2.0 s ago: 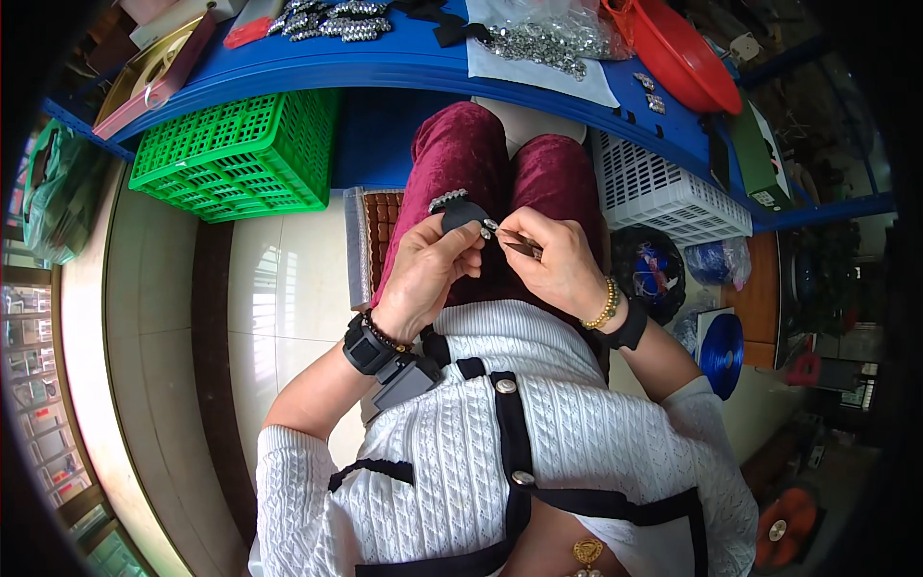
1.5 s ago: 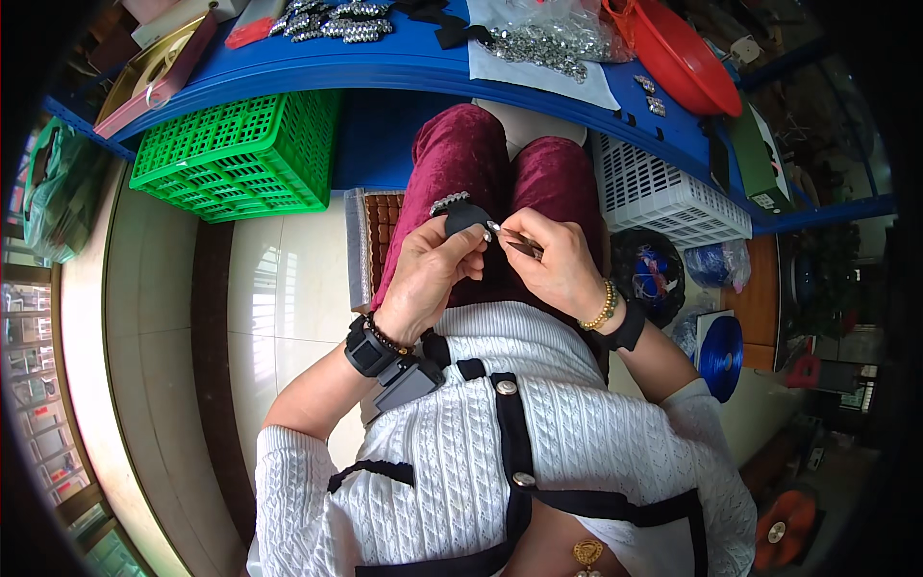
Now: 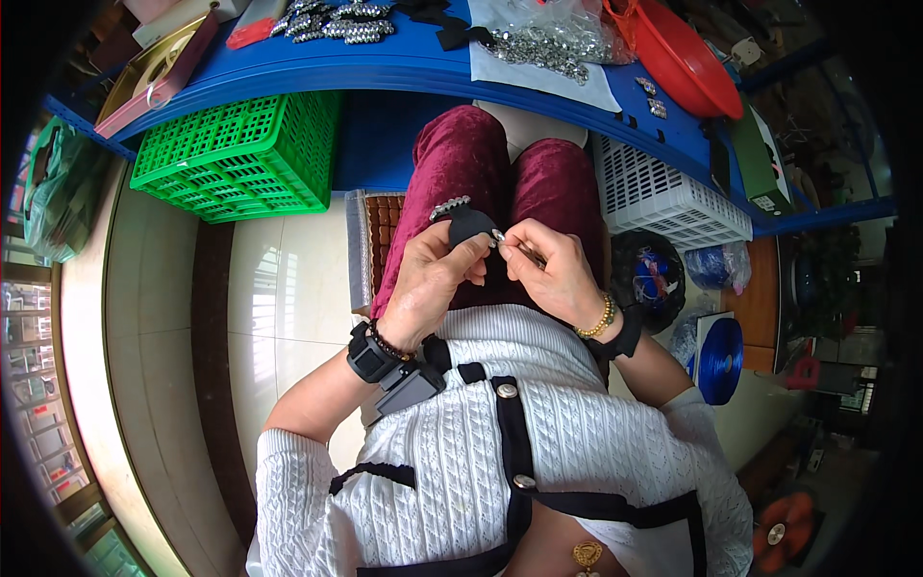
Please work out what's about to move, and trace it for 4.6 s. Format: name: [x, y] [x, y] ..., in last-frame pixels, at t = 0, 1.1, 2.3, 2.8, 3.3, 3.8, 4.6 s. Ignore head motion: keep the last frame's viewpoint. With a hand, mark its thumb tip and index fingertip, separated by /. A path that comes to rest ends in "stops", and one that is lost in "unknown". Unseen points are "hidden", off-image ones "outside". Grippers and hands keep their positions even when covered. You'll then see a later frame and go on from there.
black ribbon bow with rhinestone trim: [469, 224] [474, 224] [483, 223] [483, 222] [487, 222] stops
small dark metal thread snips: [531, 254] [537, 250] [557, 235] [555, 239] [552, 248] stops
left hand: [480, 237]/[487, 239] [489, 243]/[486, 246] [498, 244]/[491, 250] [495, 239]/[500, 246] stops

